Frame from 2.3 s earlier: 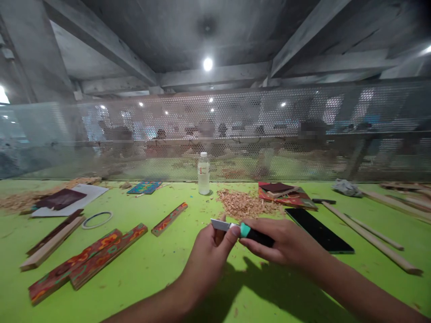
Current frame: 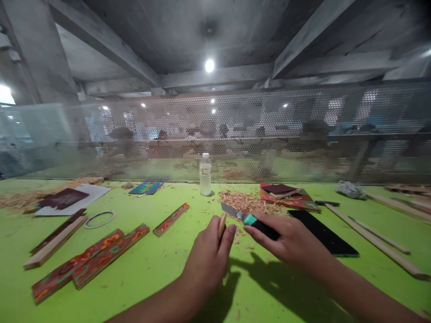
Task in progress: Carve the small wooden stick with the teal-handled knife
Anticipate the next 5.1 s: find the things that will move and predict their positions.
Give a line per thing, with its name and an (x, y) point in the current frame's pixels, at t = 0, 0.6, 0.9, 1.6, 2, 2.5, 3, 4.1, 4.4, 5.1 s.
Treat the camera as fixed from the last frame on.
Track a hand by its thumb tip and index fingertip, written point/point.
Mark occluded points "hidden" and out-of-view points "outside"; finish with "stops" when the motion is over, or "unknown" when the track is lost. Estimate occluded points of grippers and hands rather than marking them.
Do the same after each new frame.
teal and black handled knife: (250, 220) (245, 229) (251, 219) (246, 229) (244, 226) (254, 211) (247, 230) (251, 227) (250, 232) (254, 219)
small wooden stick: (221, 230) (220, 234) (221, 231) (222, 236) (219, 234) (222, 252) (217, 255) (223, 237) stops
left hand: (233, 226)/(228, 239) (234, 224)/(231, 236) (236, 229)/(228, 240) (239, 228)/(233, 238) (240, 224)/(235, 238) (229, 216)/(234, 231) (242, 224)/(232, 237) (247, 232)/(232, 246) (247, 232)/(236, 247) (247, 231)/(228, 247)
right hand: (249, 229)/(248, 224) (244, 239)/(247, 237) (249, 230)/(250, 229) (246, 238)/(249, 239) (246, 234)/(244, 226) (252, 219)/(250, 213) (247, 240)/(247, 237) (250, 238)/(251, 236) (251, 245)/(248, 238) (253, 230)/(254, 227)

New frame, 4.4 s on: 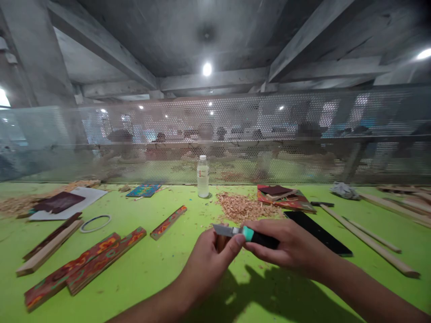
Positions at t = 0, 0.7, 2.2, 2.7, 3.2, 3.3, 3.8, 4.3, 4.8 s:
teal and black handled knife: (247, 234) (251, 221) (253, 222) (247, 232) (242, 231) (244, 227) (249, 220) (245, 231) (253, 213)
small wooden stick: (220, 243) (220, 240) (220, 235) (218, 239) (215, 235) (216, 233) (217, 232) (219, 238) (218, 233)
left hand: (243, 234)/(233, 249) (244, 233)/(225, 249) (241, 231)/(227, 246) (239, 231)/(229, 244) (235, 224)/(225, 242) (233, 222)/(223, 244) (236, 226)/(224, 242) (239, 229)/(232, 240) (234, 225)/(221, 248)
right hand: (248, 246)/(245, 240) (249, 232)/(250, 229) (251, 233)/(248, 226) (247, 242)/(244, 230) (244, 240)/(238, 224) (245, 237)/(240, 222) (247, 230)/(246, 222) (245, 242)/(245, 238) (250, 225)/(248, 215)

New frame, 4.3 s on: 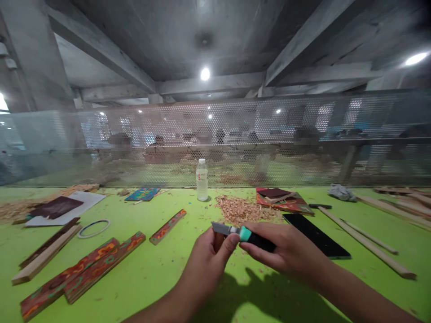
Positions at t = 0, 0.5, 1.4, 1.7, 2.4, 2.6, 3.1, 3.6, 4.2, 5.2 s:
teal and black handled knife: (244, 234) (251, 217) (243, 225) (247, 223) (246, 229) (243, 236) (240, 235) (245, 228) stops
left hand: (238, 233)/(231, 244) (233, 228)/(220, 252) (221, 222)/(229, 242) (228, 225)/(222, 241) unknown
right hand: (244, 246)/(244, 241) (249, 228)/(246, 218) (241, 231)/(243, 233) (245, 232)/(243, 225) (244, 241)/(243, 233) (243, 249)/(245, 244) (241, 248)/(238, 235) (244, 241)/(241, 226) (241, 240)/(240, 229) (241, 242)/(241, 233)

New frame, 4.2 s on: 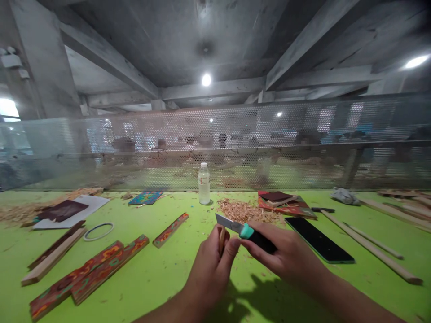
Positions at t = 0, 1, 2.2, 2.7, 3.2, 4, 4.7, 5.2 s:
small wooden stick: (222, 242) (224, 244) (224, 245) (226, 246) (225, 246) (226, 246) (227, 249) (228, 252)
left hand: (238, 237)/(233, 249) (239, 237)/(238, 245) (240, 239)/(237, 255) (240, 239)/(234, 257) (241, 239)/(233, 258) (242, 240)/(236, 259) (247, 246)/(241, 259) (254, 254)/(242, 258)
right hand: (244, 243)/(243, 232) (244, 245)/(244, 236) (245, 245)/(244, 239) (243, 247)/(245, 246) (243, 247)/(243, 245) (243, 246)/(244, 243) (243, 249)/(245, 245) (243, 255)/(246, 249)

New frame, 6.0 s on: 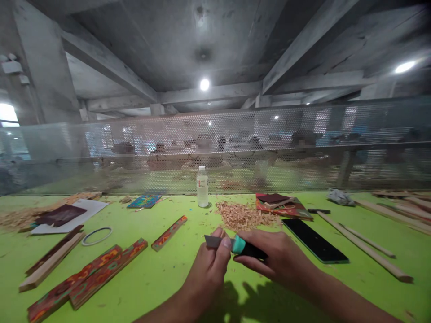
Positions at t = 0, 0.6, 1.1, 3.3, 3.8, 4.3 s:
teal and black handled knife: (237, 245) (240, 243) (257, 227) (244, 233) stops
small wooden stick: (220, 250) (221, 249) (220, 245) hidden (218, 242) (217, 241)
left hand: (227, 233)/(227, 255) (216, 227)/(222, 252) (239, 243)/(231, 249) unknown
right hand: (238, 259)/(237, 246) (239, 257)/(237, 241) (253, 236)/(256, 242) (243, 238)/(250, 246) stops

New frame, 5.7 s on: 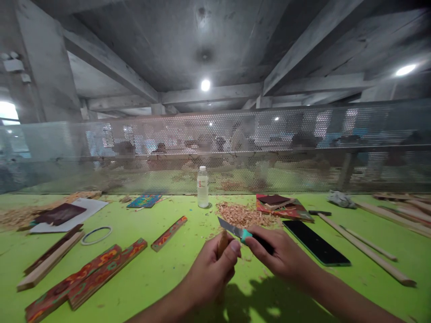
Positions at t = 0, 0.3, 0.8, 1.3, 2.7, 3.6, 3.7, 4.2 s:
teal and black handled knife: (246, 235) (245, 236) (245, 236) (244, 237) (258, 234) (244, 242) stops
right hand: (244, 242)/(252, 252) (243, 240)/(250, 251) (244, 241)/(250, 252) (243, 241)/(249, 252) (248, 239)/(257, 246) (240, 251)/(251, 255) stops

